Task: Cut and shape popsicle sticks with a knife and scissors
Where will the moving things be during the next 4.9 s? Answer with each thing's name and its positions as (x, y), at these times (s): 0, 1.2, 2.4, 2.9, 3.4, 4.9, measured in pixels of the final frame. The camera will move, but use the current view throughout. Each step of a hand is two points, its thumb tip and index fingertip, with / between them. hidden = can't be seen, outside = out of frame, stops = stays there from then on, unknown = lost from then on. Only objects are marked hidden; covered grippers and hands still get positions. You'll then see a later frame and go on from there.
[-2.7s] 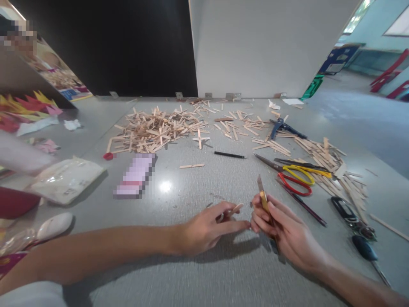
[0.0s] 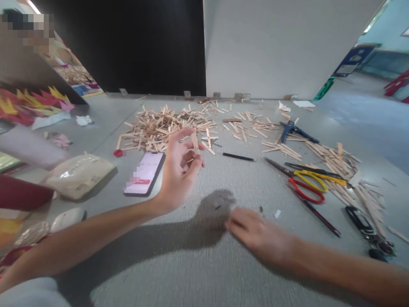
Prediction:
yellow craft knife: hidden (258, 200) (261, 200) (246, 205) (248, 199) (263, 189)
wooden popsicle stick: (196, 146) (241, 204) (228, 183) (234, 188) (234, 186) (227, 185)
left hand: (205, 157)/(195, 134) (235, 199)/(238, 201) (236, 192)/(232, 188) (240, 199)/(232, 213) (239, 195)/(228, 209) (237, 193)/(231, 196)
right hand: (233, 223)/(226, 232) (263, 205)/(254, 199) (268, 203)/(264, 209) (260, 222)/(248, 199) (264, 214)/(252, 197) (269, 197)/(257, 186)

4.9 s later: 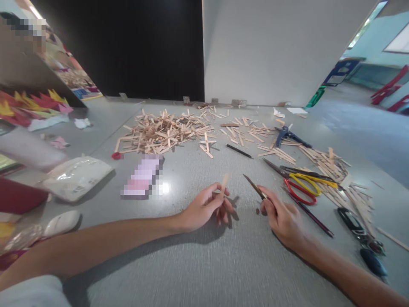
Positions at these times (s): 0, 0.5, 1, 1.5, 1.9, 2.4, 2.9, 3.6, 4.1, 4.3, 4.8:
yellow craft knife: (259, 191) (258, 204) (243, 211) (243, 214) (241, 216) (239, 220) (239, 222) (261, 208) (263, 207) stops
wooden popsicle stick: (224, 187) (221, 203) (223, 204) (227, 216) (226, 218) (224, 219) (224, 218) (229, 210) (242, 211) stops
left hand: (233, 195)/(228, 198) (233, 192)/(225, 196) (229, 192)/(223, 195) (233, 199)/(227, 201) (229, 200)/(229, 199) (229, 199)/(229, 194) (231, 198)/(229, 191) (233, 192)/(225, 185) (241, 205)/(235, 202) (241, 205)/(235, 201) (240, 208)/(237, 198)
right hand: (264, 199)/(252, 188) (262, 206)/(253, 207) (255, 218)/(242, 207) (251, 219)/(238, 209) (250, 222)/(237, 211) (250, 224)/(236, 215) (246, 228)/(234, 220) (248, 211)/(242, 210) (249, 207)/(258, 226) stops

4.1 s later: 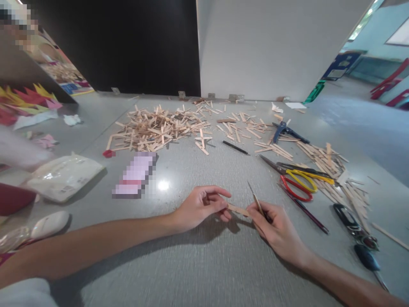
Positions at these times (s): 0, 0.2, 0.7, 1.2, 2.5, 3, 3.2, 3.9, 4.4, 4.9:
yellow craft knife: (259, 206) (260, 204) (261, 207) (257, 218) (268, 192) (270, 190) (281, 196) (279, 229) (269, 202) (271, 202)
wooden popsicle stick: (237, 209) (238, 208) (238, 208) (231, 213) (232, 208) (229, 211) (227, 220) (232, 222) stops
left hand: (236, 203)/(230, 200) (235, 204)/(230, 199) (235, 206)/(233, 196) (234, 218)/(230, 218) (231, 210)/(220, 219) (222, 215)/(226, 210) (227, 221)/(231, 208) (236, 251)/(237, 208) (236, 247)/(238, 209) (236, 247)/(238, 209)
right hand: (244, 205)/(253, 224) (245, 204)/(251, 222) (247, 205)/(254, 222) (243, 212)/(252, 228) (266, 193)/(256, 186) (265, 193)/(256, 185) (269, 192)/(264, 186) (242, 223)/(247, 230) (256, 196)/(248, 210) (264, 195)/(250, 216)

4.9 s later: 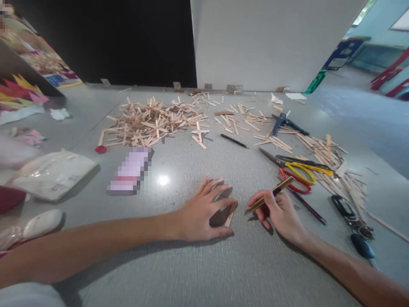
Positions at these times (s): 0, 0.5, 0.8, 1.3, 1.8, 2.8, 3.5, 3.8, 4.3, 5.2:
yellow craft knife: (270, 195) (265, 214) (264, 215) (264, 213) (235, 248) (234, 199) (218, 218) (222, 238) (241, 186) (303, 182)
left hand: (234, 240)/(236, 203) (236, 241)/(240, 205) (235, 241)/(240, 204) (208, 171)/(233, 174) (203, 153)/(228, 157) (204, 148)/(229, 151) (219, 155)/(234, 158) (218, 153)/(231, 158) (219, 156)/(244, 166) (235, 194)/(246, 184)
right hand: (263, 188)/(248, 210) (237, 213)/(234, 225) (237, 212)/(234, 224) (237, 210)/(232, 220) (227, 230)/(210, 220) (246, 196)/(226, 172) (230, 191)/(204, 180) (224, 197)/(187, 197) (245, 180)/(215, 158) (266, 169)/(256, 180)

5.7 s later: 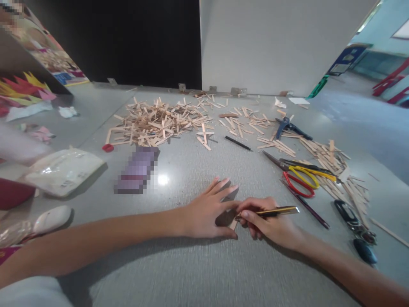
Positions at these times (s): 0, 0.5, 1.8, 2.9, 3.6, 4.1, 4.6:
yellow craft knife: (270, 212) (272, 217) (268, 214) (268, 222) stops

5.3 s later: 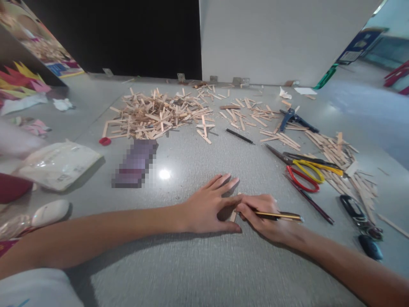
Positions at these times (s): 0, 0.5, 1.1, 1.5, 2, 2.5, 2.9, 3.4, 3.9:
yellow craft knife: (271, 215) (272, 226) (271, 216) (270, 213) (272, 214) (293, 257) (279, 275) (272, 276) (266, 278)
wooden popsicle stick: (235, 212) (235, 211) (235, 212) (234, 212) (234, 210) (233, 203) (241, 210) (242, 209) (239, 199)
left hand: (244, 239)/(247, 197) (243, 233)/(245, 198) (241, 234)/(245, 200) (243, 234)/(246, 203) (242, 235)/(246, 194) (237, 205)/(245, 190) (245, 219)/(257, 211) (246, 213)/(241, 215) (247, 219)/(242, 221)
right hand: (237, 204)/(239, 219) (239, 209)/(239, 222) (240, 205)/(240, 220) (235, 204)/(242, 220) (238, 202)/(244, 219) (256, 228)/(245, 233) (240, 253)/(245, 245) (235, 248)/(241, 243) (232, 245)/(238, 239)

